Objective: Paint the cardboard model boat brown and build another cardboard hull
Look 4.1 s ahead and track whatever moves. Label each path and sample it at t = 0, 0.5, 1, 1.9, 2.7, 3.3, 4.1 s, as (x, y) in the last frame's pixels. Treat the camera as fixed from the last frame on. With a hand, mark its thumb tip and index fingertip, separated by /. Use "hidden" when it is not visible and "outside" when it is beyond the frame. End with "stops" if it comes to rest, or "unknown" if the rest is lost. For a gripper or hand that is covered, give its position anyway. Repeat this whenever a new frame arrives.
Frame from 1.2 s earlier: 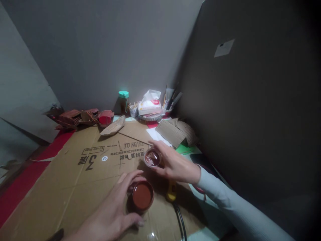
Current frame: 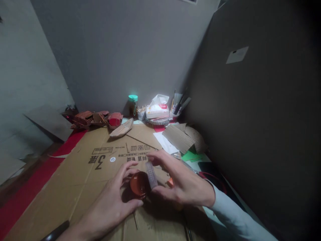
small cup of brown paint: (139, 185) (134, 186) (131, 185) (129, 177) (127, 170) (152, 140) (152, 122)
clear plastic cup lid: (151, 175) (137, 185) (134, 183) (132, 175) (127, 166) (154, 134) (152, 118)
left hand: (141, 197)/(136, 164) (138, 199)/(136, 160) (140, 194)/(133, 157) (140, 185)/(130, 156) (130, 175)/(121, 156) (130, 146)/(129, 142) (144, 149)/(146, 143)
right hand: (154, 193)/(146, 157) (145, 198)/(125, 180) (132, 201)/(127, 177) (139, 190)/(136, 178) (122, 171)/(133, 166) (150, 135)/(157, 132) (151, 122)/(156, 119)

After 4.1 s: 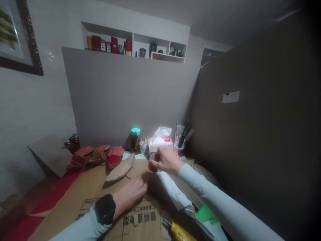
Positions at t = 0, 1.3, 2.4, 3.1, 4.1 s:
small cup of brown paint: (154, 163) (142, 152) (140, 153) (141, 156) (141, 156)
clear plastic cup lid: (155, 158) hidden hidden (141, 152) (141, 152)
unpainted cardboard boat hull: (121, 169) (121, 169) (121, 169) (123, 167) outside
flat rectangular cardboard sheet: (141, 172) (131, 188) (140, 187) stops
left hand: (146, 197)/(149, 186) (135, 219)/(145, 202) (129, 200)/(131, 204) (118, 178)/(115, 174) outside
right hand: (154, 160)/(159, 156) (139, 152)/(140, 147) (139, 153)/(141, 148) (178, 176)/(177, 178) outside

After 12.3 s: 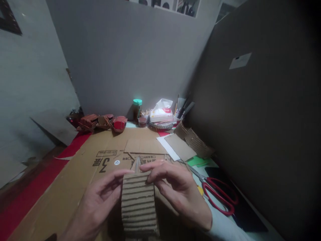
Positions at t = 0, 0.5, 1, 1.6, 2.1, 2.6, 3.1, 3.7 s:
long bent cardboard strip: (139, 203) (175, 176) (205, 143) (191, 150) (227, 133) (209, 141) (198, 135) (197, 136)
curved corrugated cardboard piece: (193, 139) hidden hidden hidden hidden (183, 120) (174, 143) (161, 155)
left hand: (126, 182)/(130, 175) (125, 176)/(127, 168) (134, 148)/(131, 143) (174, 121)/(173, 120) (185, 127)/(185, 122) (171, 107)/(168, 111) (162, 123)/(161, 128) (138, 141)/(138, 135)
right hand: (153, 178)/(147, 183) (174, 147)/(171, 148) (211, 133)/(208, 133) (209, 139)/(203, 138) (250, 129)/(244, 131) (221, 132)/(220, 134) (205, 134)/(207, 130) (194, 143)/(191, 133)

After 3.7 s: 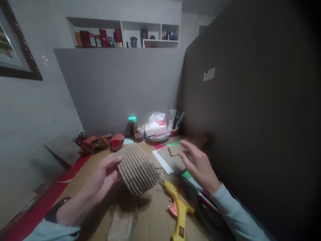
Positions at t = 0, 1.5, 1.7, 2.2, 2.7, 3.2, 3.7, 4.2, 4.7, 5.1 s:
unpainted cardboard boat hull: (123, 218) (123, 218) (123, 218) (123, 218) (113, 232) (118, 234) (118, 234) (123, 234) (122, 234) (119, 230)
curved corrugated cardboard piece: (137, 170) (122, 212) (121, 200) (118, 197) (120, 198) (122, 199) (121, 200) (124, 201) (120, 202) (120, 201)
left hand: (125, 158)/(125, 152) (123, 202)/(133, 183) (120, 200)/(128, 178) (114, 198)/(126, 185) (116, 203)/(128, 188) (119, 206)/(129, 199) (117, 208)/(128, 180) (117, 213)/(127, 183) (116, 210)/(124, 181) (115, 205)/(124, 180)
right hand: (179, 153)/(177, 143) (140, 203)/(140, 188) (142, 190)/(138, 172) (138, 193)/(123, 173) (127, 217)/(126, 180) (130, 217)/(128, 187) (130, 219)/(124, 187) (135, 221)/(124, 186) (131, 223)/(124, 188) (127, 222)/(125, 186)

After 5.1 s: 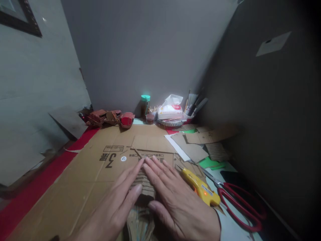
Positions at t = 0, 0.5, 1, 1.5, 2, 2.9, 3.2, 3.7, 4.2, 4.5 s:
unpainted cardboard boat hull: (141, 213) (143, 206) (143, 207) (143, 208) (144, 210) (136, 207) (135, 207) (126, 222) (116, 232) (114, 229)
curved corrugated cardboard piece: (143, 183) (144, 180) (144, 179) (144, 179) (146, 177) (139, 184) (142, 186) (145, 204) (147, 221) (149, 226)
left hand: (135, 186)/(143, 160) (130, 190)/(137, 165) (135, 192)/(140, 164) (139, 191)/(137, 160) (140, 194)/(138, 163) (124, 194)/(131, 181) (130, 187)/(137, 179) (138, 191)/(146, 188) (138, 193)/(141, 200) (133, 195)/(143, 194)
right hand: (148, 205)/(143, 166) (145, 204)/(148, 164) (148, 197)/(149, 164) (148, 196)/(152, 161) (150, 193)/(153, 157) (159, 179)/(157, 151) (172, 166)/(165, 151) (165, 186)/(150, 186) (160, 190)/(153, 193) (155, 200)/(150, 200)

